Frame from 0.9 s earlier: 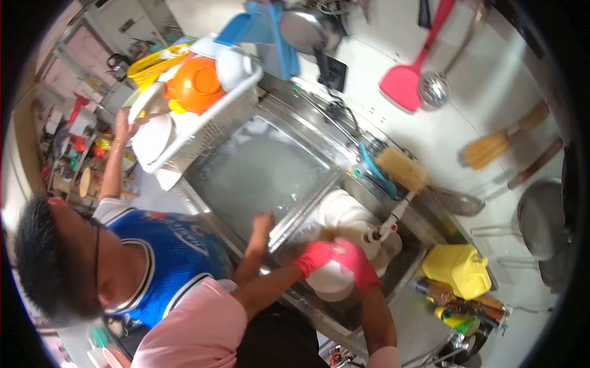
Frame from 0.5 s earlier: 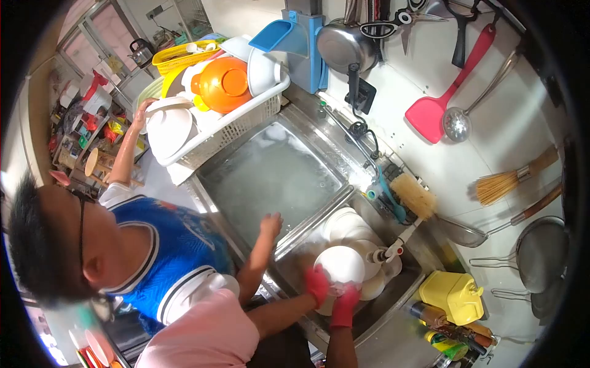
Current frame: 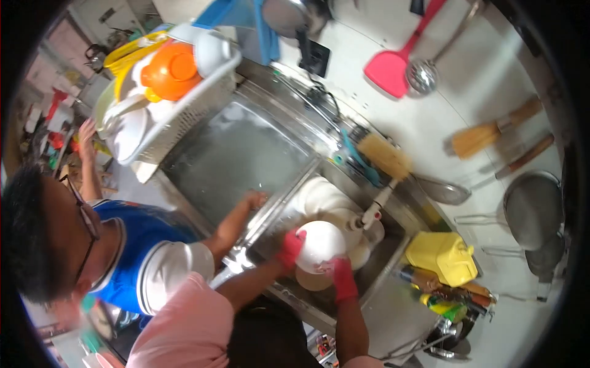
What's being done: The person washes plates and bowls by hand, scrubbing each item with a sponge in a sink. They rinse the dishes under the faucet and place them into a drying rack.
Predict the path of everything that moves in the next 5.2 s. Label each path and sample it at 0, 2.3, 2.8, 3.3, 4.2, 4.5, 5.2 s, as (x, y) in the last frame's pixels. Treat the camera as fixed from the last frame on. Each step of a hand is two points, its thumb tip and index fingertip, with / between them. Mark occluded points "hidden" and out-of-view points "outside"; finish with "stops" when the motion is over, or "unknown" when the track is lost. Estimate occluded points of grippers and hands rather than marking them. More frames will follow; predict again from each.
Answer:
pink dishcloth: (327, 268) hidden hidden (333, 265) (317, 270) (315, 266) (323, 268)
white plate: (320, 247) hidden hidden (313, 248) (314, 235) (311, 232) (230, 177)

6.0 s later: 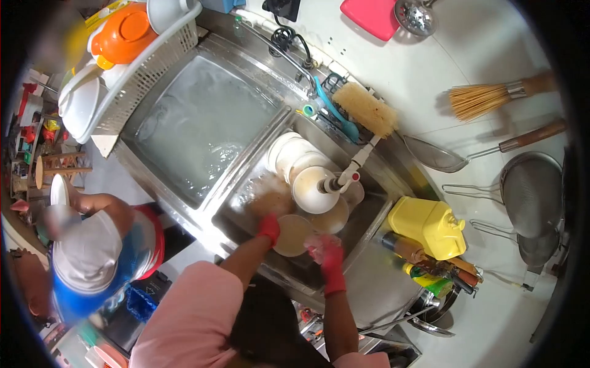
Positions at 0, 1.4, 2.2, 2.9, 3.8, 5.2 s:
pink dishcloth: (318, 247) (279, 216) (285, 215) (296, 201) (290, 203) (292, 215)
white plate: hidden (275, 202) (272, 197) (283, 222) (275, 225) (279, 202)
left hand: (275, 219)/(275, 219) (261, 204)/(263, 195) (260, 186)/(258, 178) (271, 201)/(270, 195) (278, 200)/(280, 194) (288, 229)/(294, 217)
right hand: (315, 240)/(316, 238) (289, 196)/(292, 189) (283, 213)/(283, 209) (314, 204)/(317, 205) (290, 205)/(291, 198) (294, 205)/(287, 200)

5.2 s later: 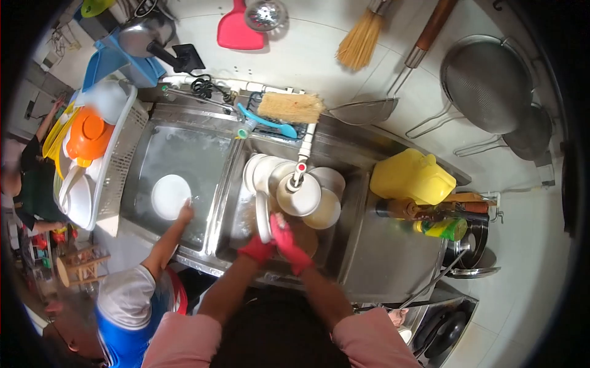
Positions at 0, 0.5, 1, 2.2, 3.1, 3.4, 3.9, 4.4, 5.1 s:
pink dishcloth: (278, 224) (273, 226) (303, 212) hidden (285, 252) (304, 241) (294, 243) (315, 241) (322, 244)
white plate: (263, 217) (259, 217) (276, 225) (287, 230) (265, 216) (206, 191) (205, 184) hidden hidden
left hand: (280, 237)/(281, 225) (271, 232)/(272, 227) (256, 213)/(256, 212) (269, 221)/(270, 225) (246, 218)/(246, 221) (190, 202)/(186, 200) (201, 193)/(196, 184) (272, 216)/(272, 216) (279, 202)/(274, 202)
right hand: (276, 214)/(270, 213) (269, 229)/(272, 217) (292, 222)/(293, 203) (303, 220)/(301, 212) (296, 231)/(278, 225) (316, 224)/(299, 223) (303, 226)/(292, 229) (326, 227)/(316, 226) (332, 232)/(321, 232)

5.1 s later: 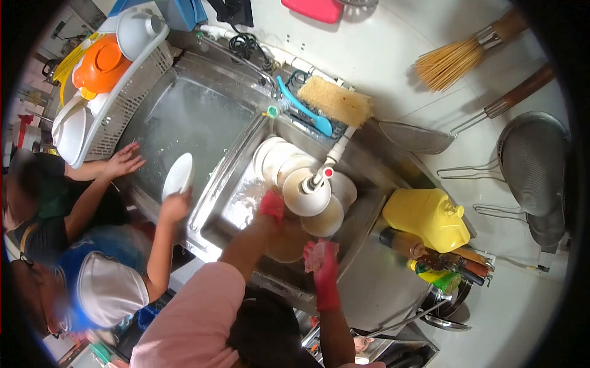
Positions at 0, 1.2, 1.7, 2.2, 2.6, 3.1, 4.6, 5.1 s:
pink dishcloth: (316, 255) (295, 231) (288, 224) (296, 227) (279, 215) (297, 236) (292, 219) (293, 234)
white plate: hidden (270, 223) (273, 224) (274, 230) (271, 240) (283, 216) (274, 223) (281, 207)
left hand: (283, 195)/(278, 193) (262, 215)/(257, 209) (263, 211)/(263, 202) (261, 215)/(262, 213) (273, 219)/(277, 212) (262, 210)/(261, 211) (268, 248)/(270, 244) (257, 203)/(256, 202)
right hand: (331, 247)/(320, 242) (299, 218)/(295, 215) (281, 220)/(286, 219) (293, 226)/(298, 226) (274, 223)/(277, 204) (301, 231)/(292, 230) (293, 216)/(292, 205) (295, 221)/(292, 219)

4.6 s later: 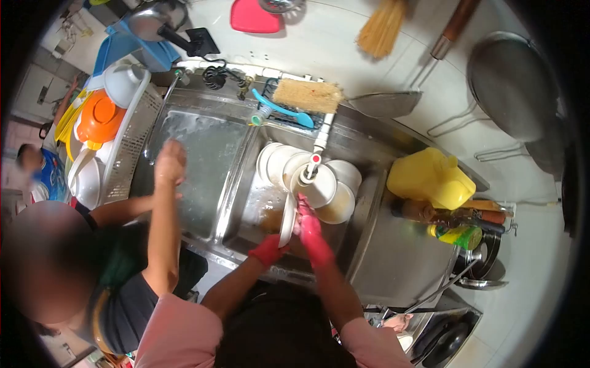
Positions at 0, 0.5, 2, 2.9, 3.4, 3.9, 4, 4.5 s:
pink dishcloth: (301, 212) (306, 226) hidden (317, 242) (312, 242) (327, 253) (329, 254) (330, 249)
white plate: (288, 220) (290, 203) (300, 218) (191, 190) hidden hidden hidden hidden
left hand: (286, 244)/(288, 240) (267, 204)/(267, 205) (276, 218)/(277, 221) (177, 196)/(173, 191) (194, 184)/(185, 176) (296, 195)/(294, 195) (294, 194)/(291, 190) (253, 204)/(247, 193)
right hand: (301, 208)/(298, 199) (304, 212)/(302, 212) (325, 213)/(306, 205) (327, 229)/(318, 226) (318, 236)/(312, 230) (336, 239)/(328, 237) (338, 241)/(331, 238) (338, 235)/(331, 233)

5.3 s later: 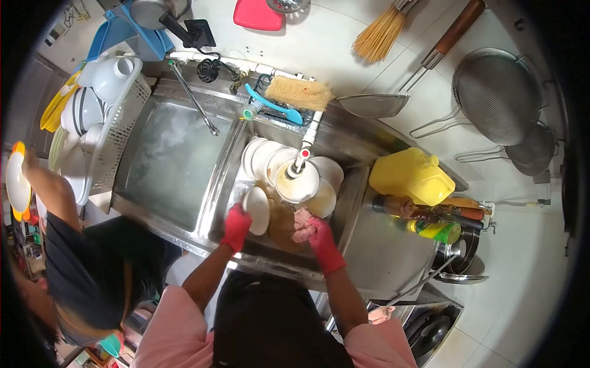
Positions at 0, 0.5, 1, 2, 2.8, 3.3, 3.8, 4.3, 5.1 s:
pink dishcloth: (303, 225) (313, 220) (322, 209) (395, 180) (403, 178) (403, 183) (317, 219) (285, 231) (268, 193)
small white dish: (256, 211) (270, 222) (287, 231) stops
left hand: (245, 212)/(243, 207) (256, 220)/(256, 215) (313, 196)/(319, 193) (394, 160)/(401, 164) (403, 151)/(412, 161) (401, 152)/(412, 159) (313, 203)/(315, 201) (284, 212)/(294, 214) (273, 219)/(273, 213)
right hand: (309, 227)/(308, 217) (321, 226)/(321, 219) (339, 211)/(340, 202) (452, 143)/(451, 142) (428, 131)/(428, 134) (439, 130)/(440, 129) (332, 211)/(331, 210) (287, 219)/(287, 215) (267, 193)/(270, 187)

